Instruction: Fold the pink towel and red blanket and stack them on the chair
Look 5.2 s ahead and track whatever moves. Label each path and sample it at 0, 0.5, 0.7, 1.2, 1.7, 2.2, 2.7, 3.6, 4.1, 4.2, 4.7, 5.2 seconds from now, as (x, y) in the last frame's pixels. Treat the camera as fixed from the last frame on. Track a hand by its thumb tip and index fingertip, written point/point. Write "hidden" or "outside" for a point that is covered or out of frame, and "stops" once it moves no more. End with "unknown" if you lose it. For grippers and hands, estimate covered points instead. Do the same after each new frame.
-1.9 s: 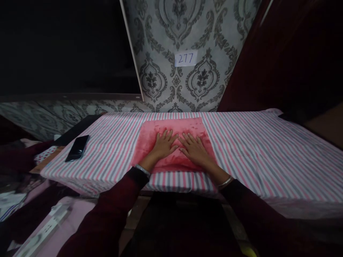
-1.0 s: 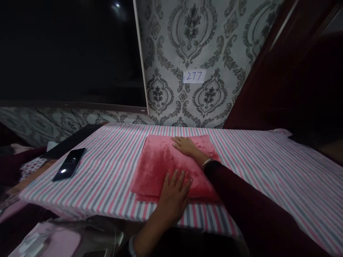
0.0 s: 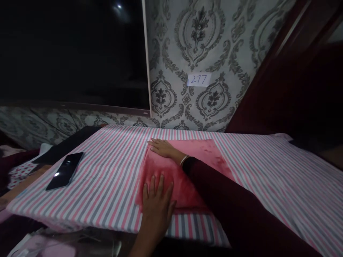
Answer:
left hand: (169, 199)/(173, 182) (173, 191)/(179, 178) (212, 178)/(215, 165) (210, 146)/(208, 140) (210, 147)/(207, 139) (190, 155)/(191, 147) (183, 145)/(183, 140) (165, 147)/(165, 141) (162, 174)/(162, 160) (162, 177)/(161, 163) (151, 175)/(141, 162) (157, 185)/(147, 164)
right hand: (149, 148)/(147, 142) (201, 183)/(195, 169) (202, 188)/(197, 173) (202, 189)/(196, 173) (204, 187)/(197, 173) (178, 199)/(170, 180) (180, 199)/(171, 180) (158, 203)/(149, 187) (211, 176)/(208, 163) (214, 178)/(211, 164) (225, 179)/(228, 166) unknown

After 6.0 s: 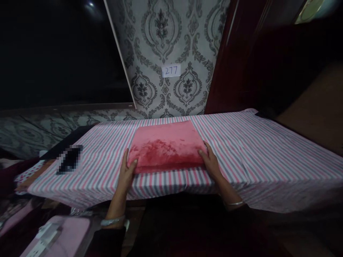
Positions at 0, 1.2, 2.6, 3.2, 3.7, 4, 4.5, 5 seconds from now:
folded pink-red plush blanket: (167, 146) (167, 145) (176, 153) (174, 155) (174, 155) (174, 155) (173, 153) (172, 145)
left hand: (136, 159)/(127, 149) (132, 164)/(134, 153) (150, 129)/(147, 132) (168, 133)/(165, 129) (159, 131)/(155, 132) (159, 131)/(156, 131) (148, 131)/(145, 132) (145, 117)/(142, 117)
right hand: (199, 150)/(202, 141) (203, 156)/(197, 147) (194, 128)/(193, 130) (177, 130)/(178, 129) (181, 129)/(181, 129) (185, 127)/(187, 127) (193, 127)/(195, 124) unknown

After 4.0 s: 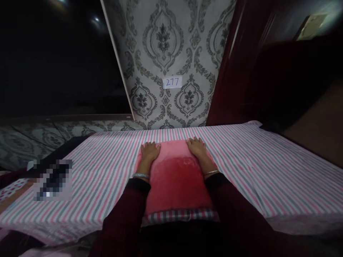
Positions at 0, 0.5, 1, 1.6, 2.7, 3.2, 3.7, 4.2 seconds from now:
folded pink-red plush blanket: (176, 173) (174, 171) (174, 164) (173, 155) (173, 161) stops
left hand: (159, 145)/(155, 144) (146, 145)/(144, 146) (144, 132)/(140, 131) (133, 164)/(132, 158) (163, 173)/(159, 158) (172, 170)/(167, 155) (174, 173)/(170, 158) (159, 147)/(158, 139)
right hand: (188, 140)/(189, 140) (197, 141)/(198, 137) unknown

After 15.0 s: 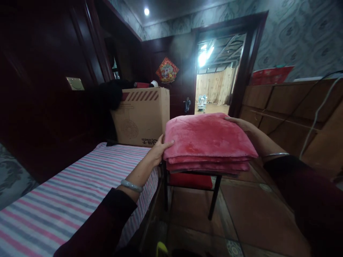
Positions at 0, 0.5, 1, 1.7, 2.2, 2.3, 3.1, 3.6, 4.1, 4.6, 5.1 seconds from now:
left hand: (176, 141)/(170, 133) (177, 141)/(169, 131) (173, 123)/(163, 114) (196, 132)/(191, 125) (198, 127)/(193, 119) (198, 129)/(193, 122) (207, 135)/(203, 124) (194, 138)/(192, 126) (184, 155)/(185, 139) (176, 163)/(185, 154) (170, 165)/(179, 154)

